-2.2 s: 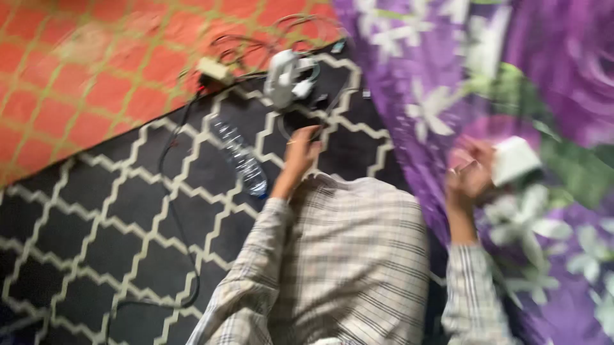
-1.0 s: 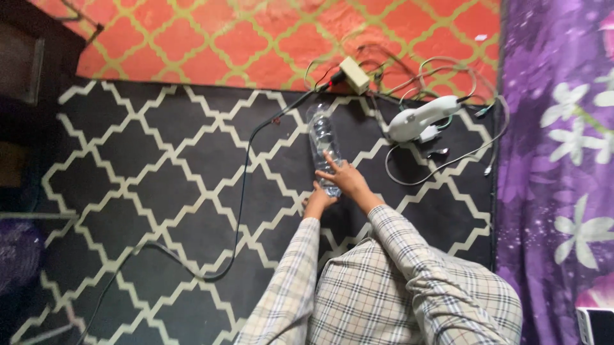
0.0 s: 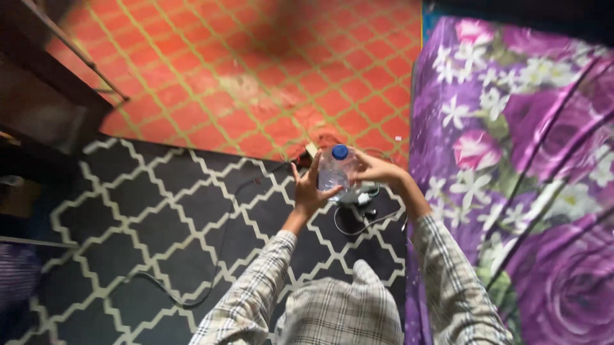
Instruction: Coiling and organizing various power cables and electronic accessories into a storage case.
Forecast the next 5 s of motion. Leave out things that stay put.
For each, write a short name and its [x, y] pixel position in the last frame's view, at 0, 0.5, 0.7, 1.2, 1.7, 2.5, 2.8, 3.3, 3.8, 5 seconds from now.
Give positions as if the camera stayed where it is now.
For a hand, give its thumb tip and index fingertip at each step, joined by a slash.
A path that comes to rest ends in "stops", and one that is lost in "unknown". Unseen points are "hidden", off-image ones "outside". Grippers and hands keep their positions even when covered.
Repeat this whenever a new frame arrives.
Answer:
clear plastic water bottle with blue cap: [336, 169] outside hidden hidden hidden hidden hidden hidden hidden hidden
left hand: [345, 189]/[320, 152] outside/[231, 301] outside unknown
right hand: [350, 178]/[343, 149] outside/[354, 254] unknown

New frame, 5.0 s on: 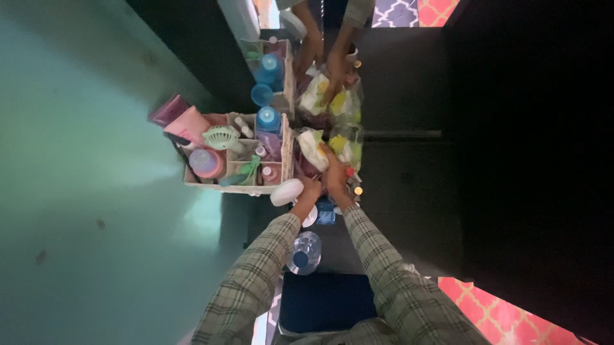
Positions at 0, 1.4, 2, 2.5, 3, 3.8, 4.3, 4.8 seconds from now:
black zippered storage case: hidden [321, 167] [321, 167] [315, 170] [316, 171] [453, 181] [440, 227] [439, 222]
purple plastic bag with tissue pack: [313, 155] [387, 177] [399, 189] [399, 189] [399, 189] [399, 189] [390, 181] [383, 181]
left hand: [320, 177]/[309, 176] [397, 195]/[399, 189] [332, 170]/[327, 163] [333, 183]/[311, 172] [333, 187]/[314, 175] [354, 184]/[325, 172] [395, 200]/[395, 193] [385, 199]/[365, 189]
right hand: [331, 166]/[323, 140] [392, 196]/[406, 169] [342, 166]/[342, 159] [323, 166]/[322, 157] [324, 167]/[323, 159] [473, 207]/[476, 217] [424, 237]/[445, 248] [391, 187]/[410, 167]

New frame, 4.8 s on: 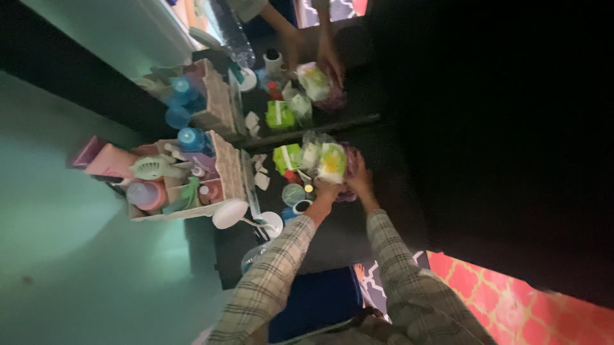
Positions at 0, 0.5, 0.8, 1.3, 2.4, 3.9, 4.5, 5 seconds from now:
black zippered storage case: [395, 196] [395, 196] [395, 196] [395, 196] [395, 196] [386, 195] [299, 150] [338, 193]
purple plastic bag with tissue pack: [337, 168] [353, 162] [315, 139] [263, 153] [266, 159] [260, 169] stops
left hand: [344, 184]/[325, 179] [371, 180]/[352, 158] [335, 167]/[302, 140] [286, 170]/[253, 160] [275, 173]/[272, 172] [374, 211]/[357, 200] [303, 171]/[286, 165] [321, 208]/[322, 197]
right hand: [343, 171]/[357, 149] [373, 169]/[372, 150] [343, 156]/[343, 123] [286, 166]/[282, 138] [266, 151]/[267, 155] [376, 224]/[403, 192] [296, 188]/[314, 151] [374, 219]/[377, 203]

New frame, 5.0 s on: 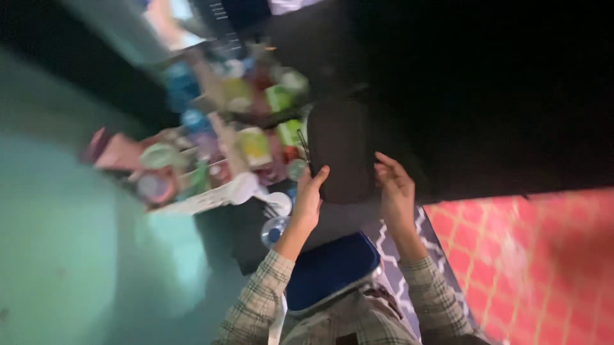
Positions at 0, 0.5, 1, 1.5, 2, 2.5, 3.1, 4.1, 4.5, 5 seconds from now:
black zippered storage case: [341, 151] [508, 323] outside outside outside outside outside outside outside outside
left hand: [326, 168]/[325, 161] [453, 296]/[446, 262] outside outside outside outside outside outside outside outside
right hand: [378, 170]/[378, 156] [463, 339]/[489, 330] outside outside outside outside outside outside outside outside

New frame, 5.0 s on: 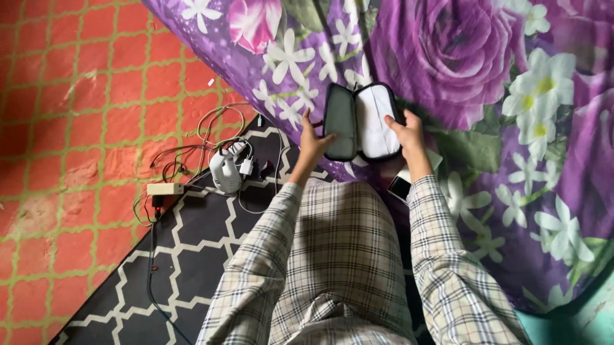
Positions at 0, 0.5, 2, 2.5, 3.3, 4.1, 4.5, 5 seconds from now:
white and black power bank: [411, 178] [411, 178] [378, 196] [356, 178] [341, 143] [333, 124] [335, 94] [341, 89]
black zippered storage case: [361, 122] [364, 128] [364, 135] [359, 132] [359, 124] [358, 121] [361, 89] [372, 85]
left hand: [335, 135]/[314, 107] [331, 144]/[333, 118] [342, 154]/[340, 153] [340, 153]/[342, 145] [333, 150]/[335, 151] [334, 161]/[328, 142] [311, 160]/[304, 146] [233, 182]/[209, 173]
right hand: [384, 116]/[391, 110] [389, 118]/[399, 118] [386, 210]/[383, 203] [373, 180]/[366, 182] [357, 147]/[359, 147] [339, 148]/[352, 133] [345, 117]/[356, 100] [354, 117]/[366, 94]

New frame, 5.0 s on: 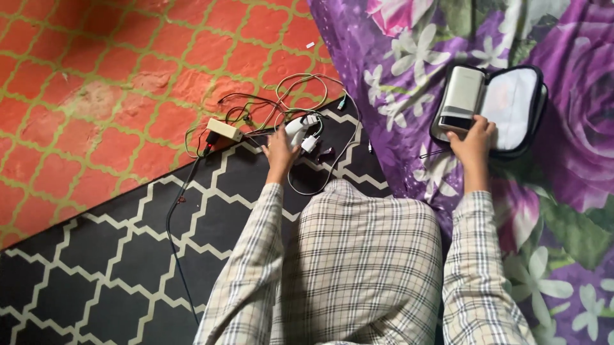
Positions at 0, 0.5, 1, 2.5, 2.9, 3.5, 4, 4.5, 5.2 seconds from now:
white and black power bank: [460, 98] [471, 110] stops
black zippered storage case: [488, 108] [490, 106] [504, 121] stops
white handheld appliance: [293, 131] [290, 135] [329, 131] [438, 113] [381, 109] [334, 114] [477, 58] hidden hidden
beige power strip with cord: [224, 129] [224, 129] [224, 129] [224, 129] [226, 141] [227, 152] hidden hidden hidden
left hand: [297, 142]/[279, 123] [288, 141]/[278, 131] [340, 145]/[331, 118] [292, 188]/[287, 164] [235, 159]/[229, 142] [233, 163]/[223, 155] outside unknown
right hand: [449, 133]/[477, 115] [477, 122]/[491, 117] [338, 137]/[329, 116] [418, 131]/[406, 134] [386, 136]/[375, 145] [339, 140]/[335, 146] [481, 149]/[452, 158] unknown

